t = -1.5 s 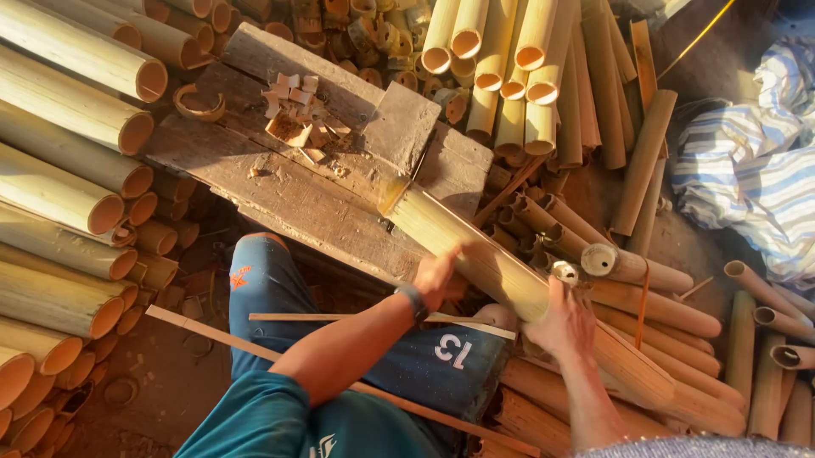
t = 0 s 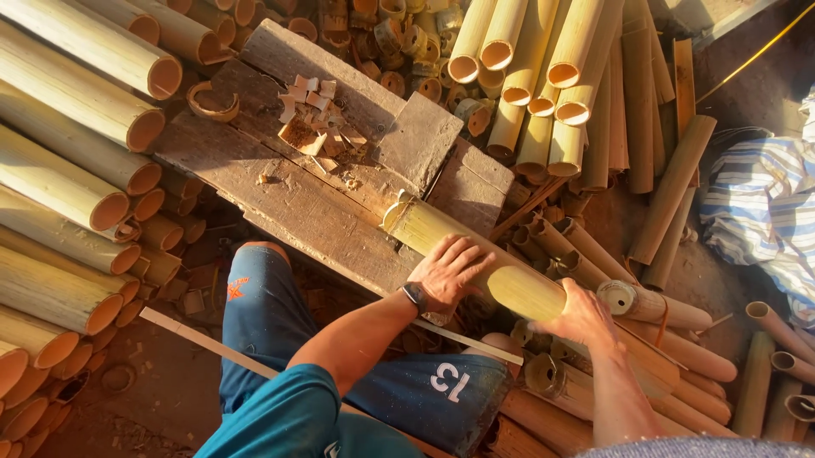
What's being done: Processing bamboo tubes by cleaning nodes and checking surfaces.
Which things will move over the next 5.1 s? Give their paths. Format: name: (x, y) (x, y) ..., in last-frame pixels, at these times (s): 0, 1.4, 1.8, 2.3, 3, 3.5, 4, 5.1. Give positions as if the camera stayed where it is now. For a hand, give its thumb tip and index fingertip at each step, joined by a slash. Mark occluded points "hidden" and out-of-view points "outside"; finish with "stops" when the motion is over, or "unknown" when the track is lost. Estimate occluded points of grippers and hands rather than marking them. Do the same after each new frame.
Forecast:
bamboo tube: (535, 293) (531, 298) (530, 342) (548, 376) (565, 353) (658, 150) hidden hidden
thin bamboo measuring stick: (548, 277) hidden hidden hidden (579, 355) (728, 129) (700, 315) outside
bamboo node offcut ring: hidden (397, 217) (380, 205) (384, 38) hidden hidden hidden hidden
flat bamboo strip: (452, 337) (452, 337) (452, 337) (452, 337) (452, 337) (452, 337) hidden (408, 419)
left hand: (479, 289)/(493, 252) (484, 297)/(504, 242) (394, 205)/(380, 187) (425, 162)/(404, 134) (539, 344)/(514, 304) (460, 336)/(453, 328) (464, 347)/(490, 325) (352, 423)/(376, 378)
right hand: (533, 331)/(561, 285) (533, 325)/(551, 290) (532, 393)/(564, 351) (530, 443)/(555, 412) outside/(527, 429) (653, 201)/(678, 212) (681, 416)/(673, 430) (539, 432)/(530, 434)

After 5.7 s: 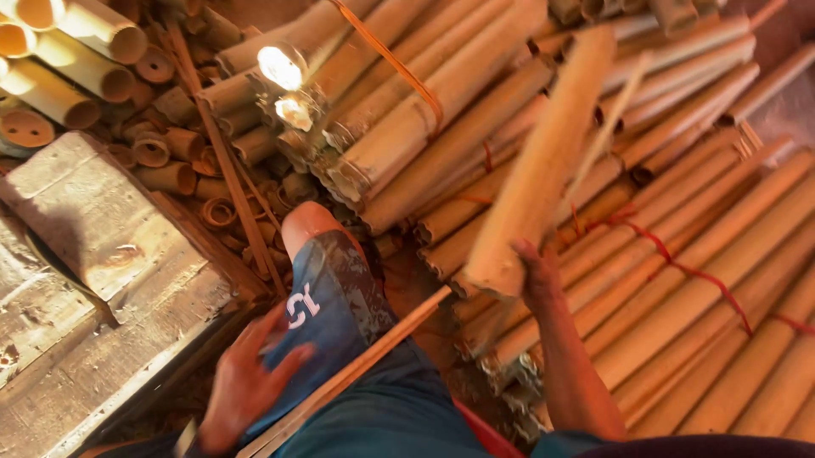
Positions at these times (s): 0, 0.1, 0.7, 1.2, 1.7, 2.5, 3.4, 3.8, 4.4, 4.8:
bamboo tube: (541, 159) (502, 161) (284, 265) (268, 282) (250, 275) (199, 232) (162, 218) (167, 207) (204, 181) (203, 189)
thin bamboo measuring stick: (596, 146) (567, 125) (337, 262) (268, 266) (260, 251) (248, 180) (222, 162) hidden hidden hidden
left hand: (307, 351)/(280, 302) (357, 313)/(348, 259) (213, 434)/(183, 344) (184, 421)/(127, 395) (111, 383)/(61, 373) (203, 273)/(170, 244) (192, 263)/(135, 236) (170, 242)/(133, 209) (179, 223)/(164, 204) (159, 230)/(137, 205)
right hand: (524, 246)/(515, 234) (476, 259)/(472, 252) (333, 270)/(318, 263) (285, 269)/(265, 259) (319, 260)/(254, 241) (274, 213)/(238, 169) (266, 205)/(241, 155) (241, 207)/(228, 157) (260, 196)/(247, 125) (263, 186)/(257, 124)

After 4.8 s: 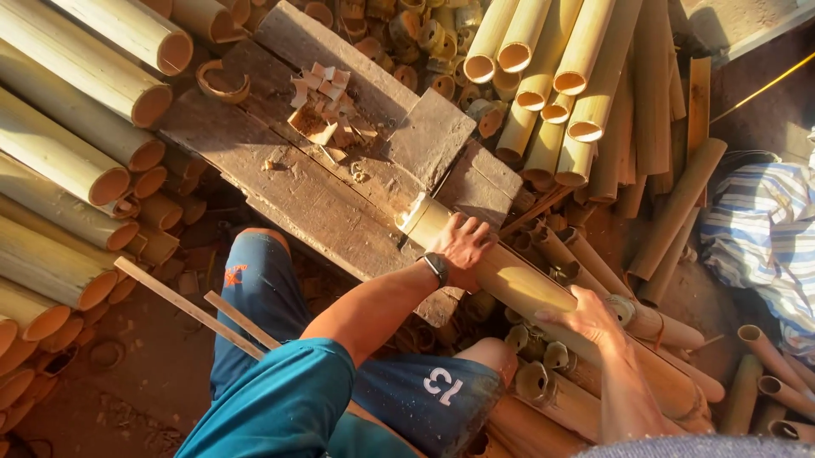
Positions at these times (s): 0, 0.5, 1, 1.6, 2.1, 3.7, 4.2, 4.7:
bamboo tube: (550, 305) (551, 313) (530, 328) (473, 320) (452, 330) hidden hidden (420, 344)
jagged bamboo end ring: hidden hidden (401, 240) (374, 224) (333, 257) hidden hidden hidden
left hand: (479, 251)/(495, 232) (471, 264)/(489, 244) (442, 265)/(415, 222) (375, 209)/(380, 212) (337, 235)/(350, 217) (338, 218)/(367, 224) (355, 246)/(360, 239) (355, 264)/(367, 265)
right hand: (539, 318)/(572, 284) (536, 327)/(560, 302) (522, 355)/(550, 315) (504, 387)/(514, 338) (506, 400)/(509, 333) unknown

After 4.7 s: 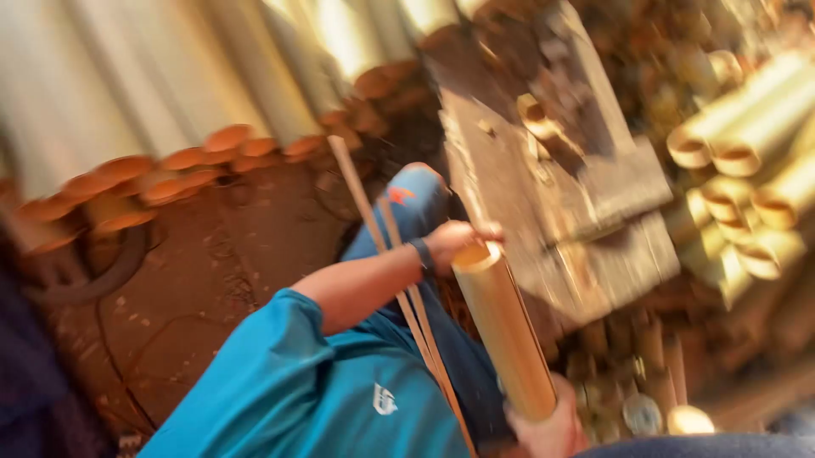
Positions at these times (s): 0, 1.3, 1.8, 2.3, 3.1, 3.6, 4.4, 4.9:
bamboo tube: (507, 333) (551, 366) (633, 361) (614, 334) (631, 395) (636, 380) stops
thin bamboo measuring stick: hidden hidden hidden (637, 339) (648, 386) (653, 373) (650, 375) hidden
left hand: (496, 235)/(503, 242) (532, 277)/(524, 271) (622, 348)/(626, 306) (643, 346)/(648, 328) (572, 342)/(623, 326) (573, 331)/(623, 316) (591, 326)/(633, 312) (596, 351)/(633, 318)

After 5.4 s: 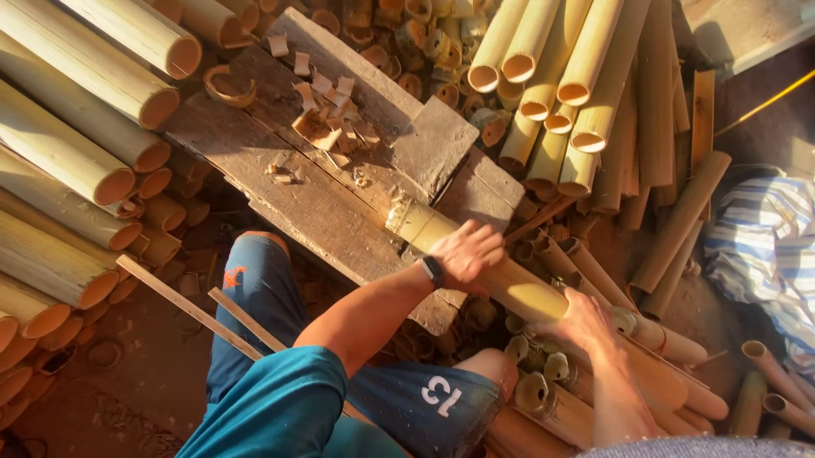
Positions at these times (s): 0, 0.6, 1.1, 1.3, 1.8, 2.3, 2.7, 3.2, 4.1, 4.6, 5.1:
bamboo tube: (535, 299) (527, 318) (501, 352) (513, 357) (547, 353) (645, 225) hidden hidden hidden hidden hidden
bamboo tube: hidden hidden hidden hidden hidden hidden hidden (581, 457) outside outside (497, 407)
thin bamboo measuring stick: hidden hidden (518, 342) (544, 325) (610, 280) (682, 232) (695, 189) outside (534, 455) outside (492, 378)
bamboo node offcut ring: hidden (394, 200) (387, 119) outside hidden hidden hidden hidden hidden hidden hidden
left hand: (486, 294)/(498, 252) (476, 286)/(475, 241) (395, 129)/(384, 113) (462, 212)/(439, 158) (563, 352)/(538, 328) (459, 341)/(445, 333) (466, 336)/(452, 330) (472, 348)/(461, 343) (501, 388)/(507, 362) outside/(542, 426) (365, 320)/(384, 303)
right hand: (532, 329)/(558, 296) (514, 351)/(545, 318) (501, 418)/(546, 383) (502, 423)/(544, 393) outside/(519, 439) (626, 290)/(663, 294) (664, 255)/(656, 266) outside (531, 426)/(519, 421) outside (499, 406)/(503, 389)

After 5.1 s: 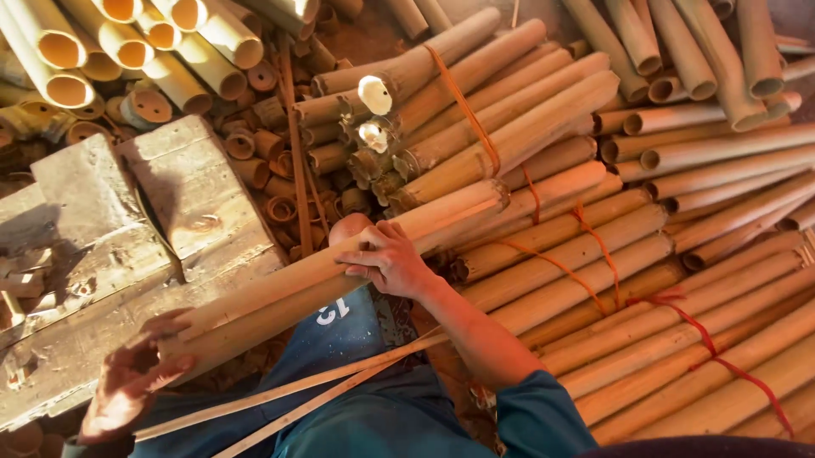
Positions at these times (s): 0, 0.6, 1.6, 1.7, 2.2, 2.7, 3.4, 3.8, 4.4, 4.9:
bamboo tube: (331, 280) (321, 277) (323, 188) (321, 181) (323, 179) (324, 176) (326, 173) (315, 182) (326, 181) (334, 189)
thin bamboo measuring stick: (331, 263) (322, 263) (322, 166) (312, 160) (316, 157) hidden hidden hidden hidden hidden
left hand: (185, 363)/(190, 333) (181, 341)/(194, 330) (271, 240)/(229, 203) (267, 234)/(226, 200) (246, 237)/(219, 203) (254, 232)/(231, 201) (253, 216)/(234, 185) (245, 233)/(220, 198) (236, 231)/(218, 195) (275, 242)/(216, 217)
right hand: (348, 273)/(339, 260) (385, 273)/(365, 226) (351, 206)/(327, 150) (352, 201)/(333, 149) (348, 199)/(334, 154) (343, 197)/(333, 153) (342, 196)/(331, 142) (332, 200)/(329, 163) (343, 188)/(343, 151) (343, 194)/(346, 162)

